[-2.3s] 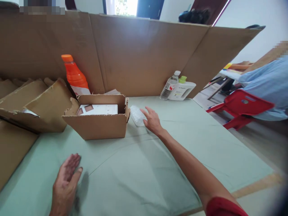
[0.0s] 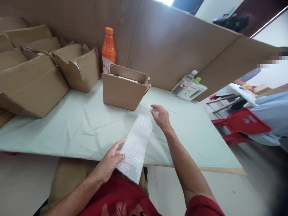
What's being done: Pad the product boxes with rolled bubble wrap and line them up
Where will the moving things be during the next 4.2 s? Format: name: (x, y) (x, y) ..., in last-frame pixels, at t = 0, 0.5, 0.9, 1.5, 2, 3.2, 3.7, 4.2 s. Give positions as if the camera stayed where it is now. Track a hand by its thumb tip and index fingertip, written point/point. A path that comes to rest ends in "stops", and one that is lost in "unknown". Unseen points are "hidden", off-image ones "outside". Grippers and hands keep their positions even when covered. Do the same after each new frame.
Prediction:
long bubble wrap strip: (136, 146) (140, 136) (144, 135) (141, 132) (143, 131) (144, 134) (143, 133) (140, 134)
left hand: (127, 155)/(125, 141) (128, 143)/(131, 136) (135, 150)/(142, 142) (128, 139)/(134, 135) (122, 149)/(135, 139) (132, 144)/(137, 137) (134, 148)/(139, 141) (130, 145)/(135, 137)
right hand: (151, 110)/(148, 106) (152, 110)/(149, 106) (142, 111)/(140, 106) (154, 129)/(149, 126) (150, 153)/(145, 151) (150, 149)/(146, 144) (146, 152)/(142, 147) (142, 153)/(140, 146)

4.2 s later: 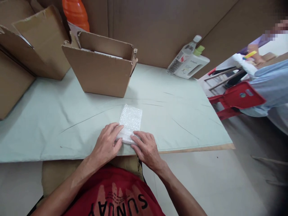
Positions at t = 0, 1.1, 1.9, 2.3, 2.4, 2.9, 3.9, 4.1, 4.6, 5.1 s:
open cardboard box with white product carton: (102, 66) (102, 66) (111, 66) (104, 85) (102, 94) (102, 97) (97, 96) (102, 97) (76, 95) (19, 83)
long bubble wrap strip: (130, 125) (120, 138) (132, 133) (150, 122) (163, 112) (141, 91) (25, 51) stops
left hand: (119, 137)/(124, 128) (117, 137)/(111, 124) (99, 61)/(103, 44) (94, 85)/(105, 86) (93, 98)/(106, 98) (80, 112)/(93, 105) (71, 127)/(37, 108) (87, 118)/(70, 103) (68, 126)/(42, 114) unknown
right hand: (133, 144)/(130, 138) (130, 142)/(131, 131) (137, 131)/(133, 128) (156, 120)/(152, 114) (170, 110)/(166, 102) (141, 78)/(141, 85) (148, 99)/(147, 90) (128, 108)/(130, 98) (107, 103)/(109, 99) (57, 82)/(52, 69)

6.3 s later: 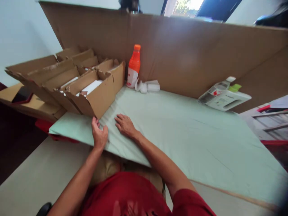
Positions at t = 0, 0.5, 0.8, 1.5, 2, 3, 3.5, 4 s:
long bubble wrap strip: (105, 83) (105, 83) (105, 83) (105, 83) (105, 83) (105, 79) (105, 77) (139, 85)
left hand: (105, 126)/(95, 117) (103, 127)/(94, 117) (103, 127)/(94, 117) (105, 126)/(98, 121) (108, 129)/(102, 122) (107, 127)/(108, 121) (107, 126)/(108, 121) (61, 81)/(57, 67)
right hand: (116, 125)/(115, 119) (135, 127)/(134, 121) (136, 127)/(134, 122) (125, 91)/(127, 86) (120, 86)/(120, 85) (104, 79)/(103, 82) (105, 71)/(105, 75) (146, 75)/(147, 76)

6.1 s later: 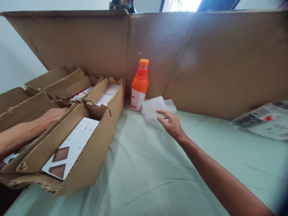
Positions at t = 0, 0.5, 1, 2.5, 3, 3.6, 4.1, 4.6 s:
folded bubble wrap piece: (154, 107) (149, 101) (149, 103) hidden (150, 105) hidden hidden hidden
small bubble wrap roll: hidden hidden hidden (153, 107) (162, 107) hidden hidden hidden
flat bubble wrap sheet: (108, 95) (108, 95) (108, 95) (108, 95) (111, 91) (143, 59) (152, 104) (151, 109)
right hand: (156, 116)/(153, 111) (148, 105)/(148, 101) (152, 103)/(153, 97) (153, 103)/(152, 94) (163, 106)/(164, 101) (145, 86)/(163, 46) (158, 100)/(162, 89) (150, 106)/(150, 103)

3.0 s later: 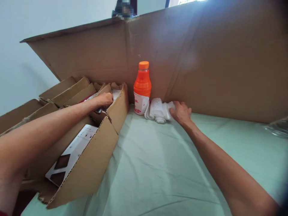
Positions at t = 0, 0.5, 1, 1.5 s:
flat bubble wrap sheet: (113, 96) (135, 63) (157, 107) (157, 112)
left hand: (117, 103)/(112, 105) (129, 66)/(125, 75) (89, 100)/(91, 100) unknown
right hand: (171, 109)/(172, 104) (135, 92)/(154, 45) (164, 102)/(168, 91) (156, 110)/(157, 106)

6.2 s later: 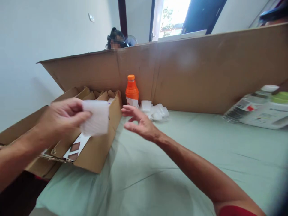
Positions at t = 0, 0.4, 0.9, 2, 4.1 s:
open cardboard box with white product carton: (86, 147) (86, 147) (86, 147) (115, 162) (148, 152)
folded bubble wrap pad: (95, 118) (157, 111) (160, 110) (157, 110) hidden
left hand: (90, 112)/(88, 112) (116, 169)/(123, 154) (96, 198)/(108, 187) (93, 183)/(83, 165) (133, 168)/(124, 153)
right hand: (123, 126)/(122, 110) (150, 110)/(151, 104) (153, 113)/(152, 108) (149, 182)/(145, 160) (217, 155)/(218, 147)

